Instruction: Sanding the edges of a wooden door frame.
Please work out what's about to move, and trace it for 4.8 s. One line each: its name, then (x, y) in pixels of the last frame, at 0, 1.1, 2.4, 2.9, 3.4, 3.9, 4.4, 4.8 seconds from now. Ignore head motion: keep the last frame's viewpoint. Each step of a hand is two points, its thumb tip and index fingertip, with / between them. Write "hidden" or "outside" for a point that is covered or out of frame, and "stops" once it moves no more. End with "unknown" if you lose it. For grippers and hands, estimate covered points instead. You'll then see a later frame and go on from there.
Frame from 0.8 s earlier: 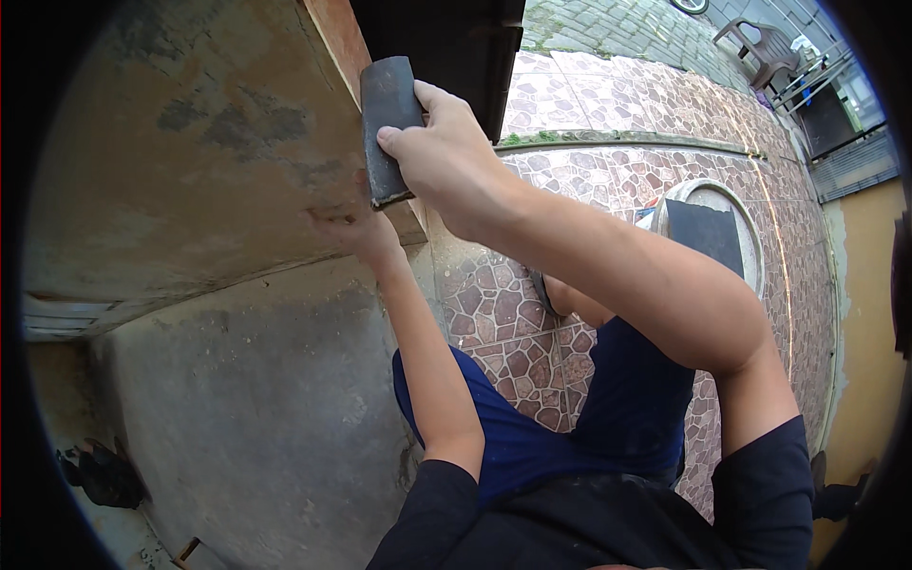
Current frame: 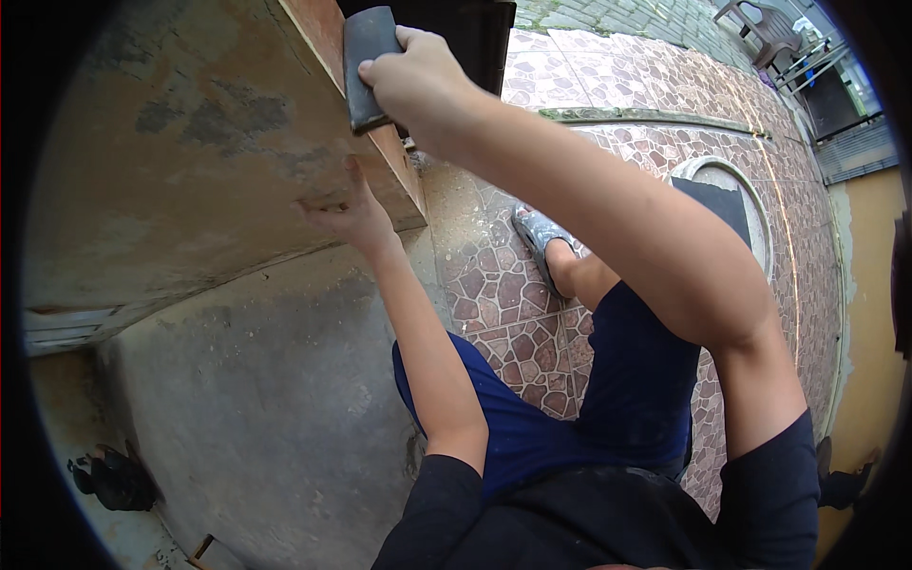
dark gray sanding block: (369, 70) (366, 80) (367, 131) (366, 144) (378, 140) (385, 135) (369, 139) (394, 95)
left hand: (347, 163)/(292, 205) (349, 145)/(250, 159) (338, 161)/(239, 193) (340, 158)/(244, 191) (339, 157)/(244, 192) (340, 155)/(249, 189) (328, 175)/(254, 205) (375, 166)/(315, 182)
right hand: (358, 79)/(359, 69) (362, 101)/(369, 74) (373, 135)/(371, 110) (380, 147)/(379, 117) (377, 152)/(392, 127) (386, 148)/(384, 125) (372, 141)/(373, 109) (377, 117)/(384, 84)

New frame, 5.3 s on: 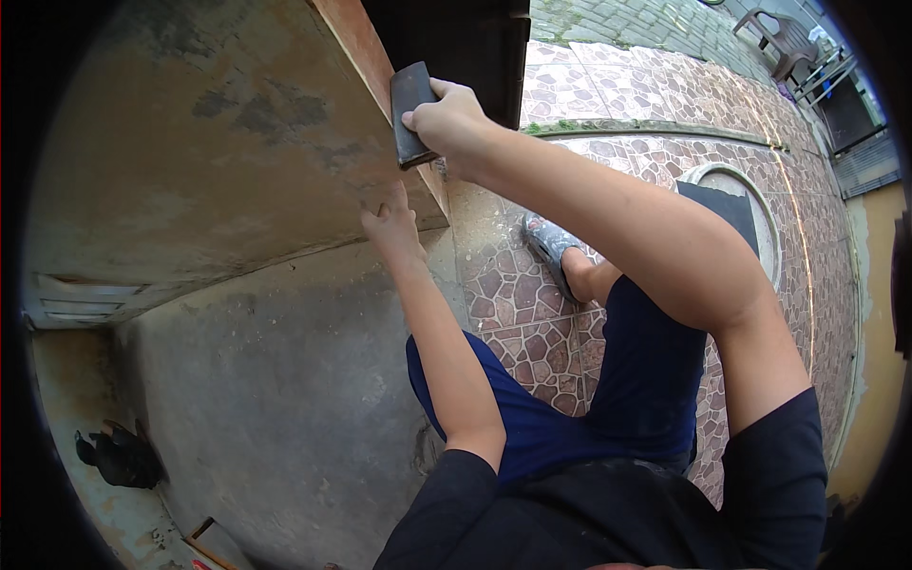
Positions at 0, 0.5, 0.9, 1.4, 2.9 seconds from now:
dark gray sanding block: (413, 114) (416, 55) (453, 89) (466, 144) (467, 160)
left hand: (395, 184)/(362, 197) (420, 177)/(406, 181) (414, 157)/(435, 152) (444, 152)/(460, 149) (451, 170)/(451, 157)
right hand: (405, 114)/(415, 87) (426, 42)/(405, 41) (467, 65)/(456, 82) (475, 148)/(463, 114) (461, 162)/(468, 145)

